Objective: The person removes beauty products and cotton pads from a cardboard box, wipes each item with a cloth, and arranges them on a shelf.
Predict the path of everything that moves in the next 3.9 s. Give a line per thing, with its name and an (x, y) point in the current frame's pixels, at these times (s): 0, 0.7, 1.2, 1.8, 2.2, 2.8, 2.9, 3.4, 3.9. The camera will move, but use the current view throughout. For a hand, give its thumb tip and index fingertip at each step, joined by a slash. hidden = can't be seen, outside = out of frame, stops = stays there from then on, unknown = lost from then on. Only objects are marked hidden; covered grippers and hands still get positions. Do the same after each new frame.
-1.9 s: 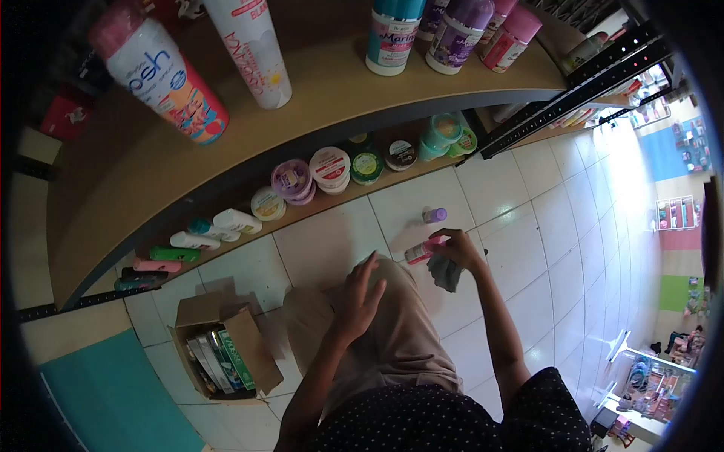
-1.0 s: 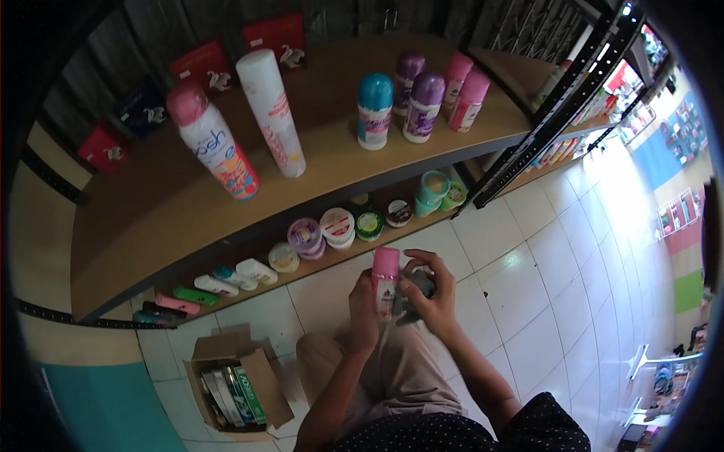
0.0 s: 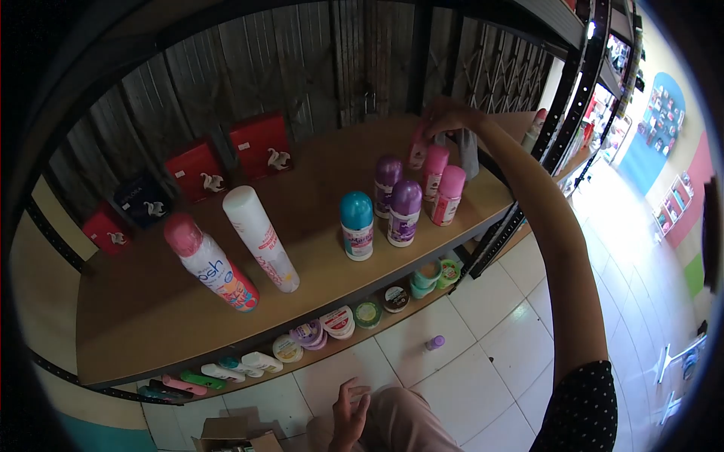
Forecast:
small lilac roll-on bottle: (434, 342) (434, 342) (434, 342) (419, 357) (369, 372) (409, 365) (448, 319) (486, 181) (484, 184)
grey wiping cloth: (467, 151) (466, 150) (488, 316) (437, 365) (391, 386) (431, 376) (455, 363) (498, 234) (491, 300)
left hand: (369, 395)/(358, 380) (368, 395)/(358, 382) (365, 401)/(358, 387) (372, 397)/(363, 383) (361, 372)/(366, 356) (410, 380)/(389, 345) (421, 389)/(396, 348) (394, 416)/(364, 384) outside/(265, 442)
right hand: (426, 138)/(427, 129) (422, 149)/(411, 129) (465, 296)/(467, 288) (416, 355)/(423, 349) (384, 359)/(376, 343) (407, 392)/(411, 358) (439, 347)/(447, 313) (478, 200)/(489, 178) (512, 277)/(516, 263)

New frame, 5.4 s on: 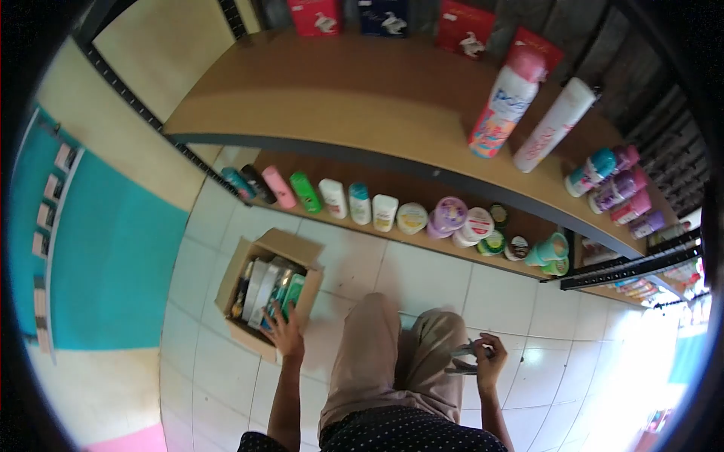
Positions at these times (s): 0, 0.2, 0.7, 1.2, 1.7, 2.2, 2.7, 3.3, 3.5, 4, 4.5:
grey wiping cloth: (464, 359) (462, 360) (513, 246) (545, 237) (538, 237) (474, 297) (426, 350) (431, 344) (443, 333) (360, 357) (378, 316)
teal body mist bottle: (278, 294) (278, 294) (278, 294) (278, 294) (278, 294) (278, 294) (278, 294) (260, 277) (253, 270) (304, 313) (374, 287)
left hand: (294, 329)/(289, 303) (284, 314)/(276, 288) (330, 359)/(316, 336) (295, 349)/(292, 360) (309, 362)/(304, 373) (317, 342)/(309, 342) (267, 261)/(258, 244) (268, 273)/(256, 256) (256, 279)/(241, 266) (270, 275)/(301, 248) (344, 282)/(385, 251)
right hand: (480, 346)/(481, 337) (474, 345)/(477, 337) (525, 215)/(548, 205) (564, 195)/(568, 189) (565, 189)/(575, 195) (499, 278)/(508, 263) (442, 337)/(446, 327) (446, 341)/(451, 324) (443, 341)/(453, 320) (376, 346)/(377, 328) (369, 343)/(358, 331)

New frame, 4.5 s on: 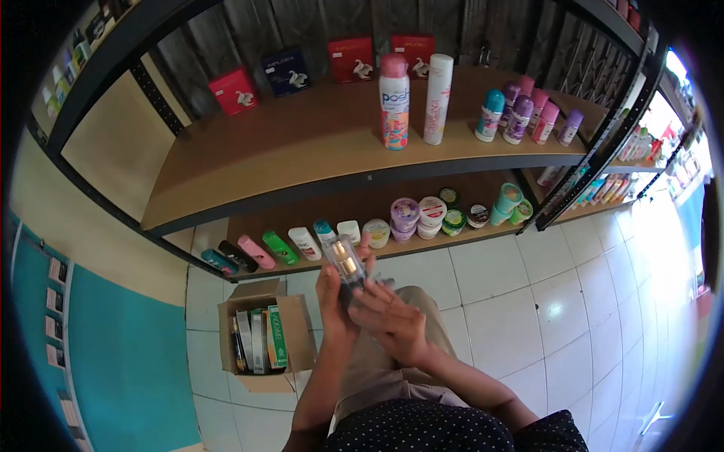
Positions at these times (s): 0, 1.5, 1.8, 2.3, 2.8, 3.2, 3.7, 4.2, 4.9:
grey wiping cloth: (364, 292) (454, 130) (471, 134) (405, 135) (421, 134) (426, 133) (421, 132) (459, 133) (480, 151)
Posh spray can with pink cap: (395, 103) (395, 103) (395, 103) (399, 97) (414, 97) (418, 97) (414, 93) (414, 99) (414, 99)
tall white spray can: (437, 99) (448, 90) (452, 89) (452, 89) (452, 89) (452, 89) (452, 89) (454, 93) (463, 100)
teal body mist bottle: (348, 267) (338, 105) (342, 103) (347, 105) (351, 106) (377, 102) stops
left hand: (325, 271)/(348, 242) (335, 103)/(332, 92) (341, 104)/(339, 91) (354, 117)/(347, 99) (368, 132)/(355, 114) (390, 127)/(380, 109) (394, 127)/(384, 107) (393, 127)/(383, 109) (385, 128)/(379, 108)
right hand: (369, 320)/(352, 307) (435, 130)/(453, 119) (442, 135)/(467, 115) (391, 134)/(413, 113) (404, 134)/(426, 115) (407, 132)/(428, 115) (404, 131)/(425, 114) (443, 130)/(466, 118) (458, 146)/(480, 131)

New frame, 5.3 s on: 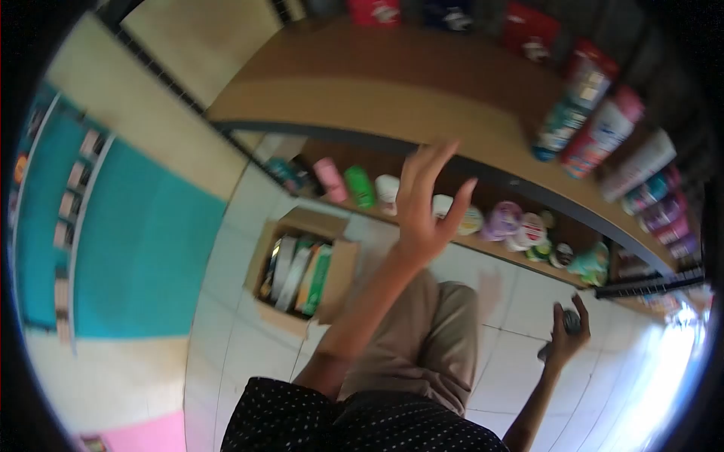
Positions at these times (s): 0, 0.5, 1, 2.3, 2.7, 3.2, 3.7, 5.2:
grey wiping cloth: (568, 324) (536, 349) (529, 348) (512, 336) (514, 339) (511, 343) (508, 345) (461, 219)
black body mist bottle: (270, 269) (273, 257) (274, 257) (525, 80) (530, 90) stops
tall silver perfume carton: (293, 275) (293, 275) (293, 275) (293, 275) (293, 275) (293, 275) (299, 259) (449, 306)
left hand: (463, 191)/(448, 151) (281, 272)/(268, 266) (278, 265)/(266, 263) (514, 67)/(526, 66) (522, 80)/(534, 78) (342, 184)/(330, 168) (307, 273)/(293, 263) (421, 287)/(437, 254)
right hand: (557, 307)/(574, 297) (528, 333)/(541, 325) (523, 334)/(532, 326) (510, 342)/(527, 312) (517, 345)/(530, 317) (522, 341)/(532, 318) (520, 341)/(528, 319) (453, 268)/(443, 230)

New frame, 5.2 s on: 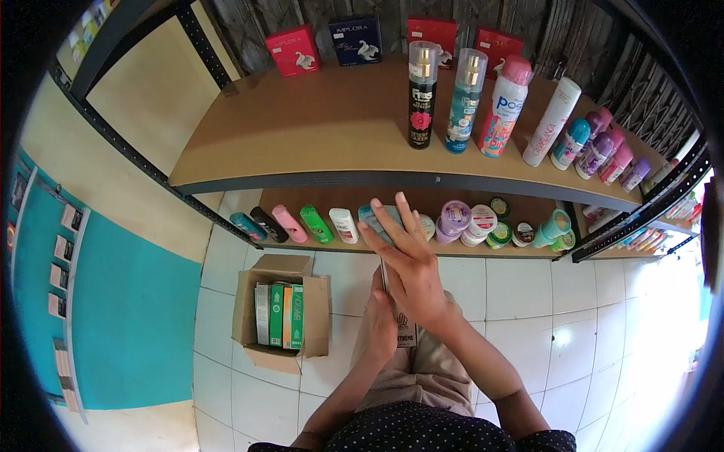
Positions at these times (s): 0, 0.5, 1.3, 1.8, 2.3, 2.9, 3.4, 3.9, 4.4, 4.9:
grey wiping cloth: (379, 220) (410, 291) (449, 315) (451, 317) (449, 319) (453, 319) (424, 333) (432, 341) (438, 364) (440, 342)
tall silver perfume carton: (398, 299) (365, 243) (365, 91) (357, 92) (358, 99) stops
tall silver perfume carton: (262, 314) (262, 314) (262, 314) (262, 314) (261, 307) (261, 301) (277, 303) (399, 369) (408, 377) (412, 369)
left hand: (369, 289)/(381, 261) (354, 247)/(359, 232) (365, 92)/(362, 81) (359, 94)/(353, 80) (343, 126)/(325, 95) (269, 315)/(259, 317) (263, 306)/(285, 298) (374, 365)/(417, 379) (412, 386)/(401, 359) (411, 388)/(395, 352)
right hand: (387, 264)/(365, 233) (419, 304)/(412, 276) (454, 312)/(452, 286) (455, 312)/(453, 286) (454, 316)/(452, 291) (462, 307)/(461, 288) (423, 307)/(417, 300) (408, 350)/(404, 321) (419, 351)/(416, 334) (469, 341)/(452, 314)

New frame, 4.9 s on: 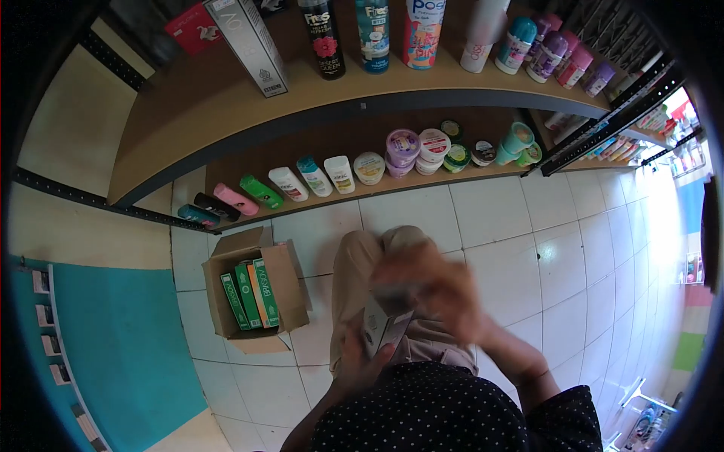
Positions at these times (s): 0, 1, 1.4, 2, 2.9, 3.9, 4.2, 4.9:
grey wiping cloth: (398, 294) (399, 280) (414, 256) (413, 246) (415, 247) (414, 272) (414, 270) (308, 222)
tall silver perfume carton: (385, 325) (124, 89) outside outside outside stops
slim green carton: (248, 295) (248, 295) hidden hidden hidden (245, 282) (218, 295) (312, 245)
left hand: (390, 346)/(362, 309) (138, 90)/(135, 80) (223, 21)/(228, 8) (241, 14)/(258, 5) (164, 91)/(156, 82) (255, 281)/(245, 292) (207, 281)/(216, 284) (278, 235)/(310, 209)
right hand: (434, 286)/(406, 257) (419, 295)/(395, 281) (427, 276)/(414, 258) (438, 266)/(417, 244) (437, 269)/(417, 251) (426, 270)/(408, 253) (424, 254)/(405, 233) (335, 268)/(307, 239)

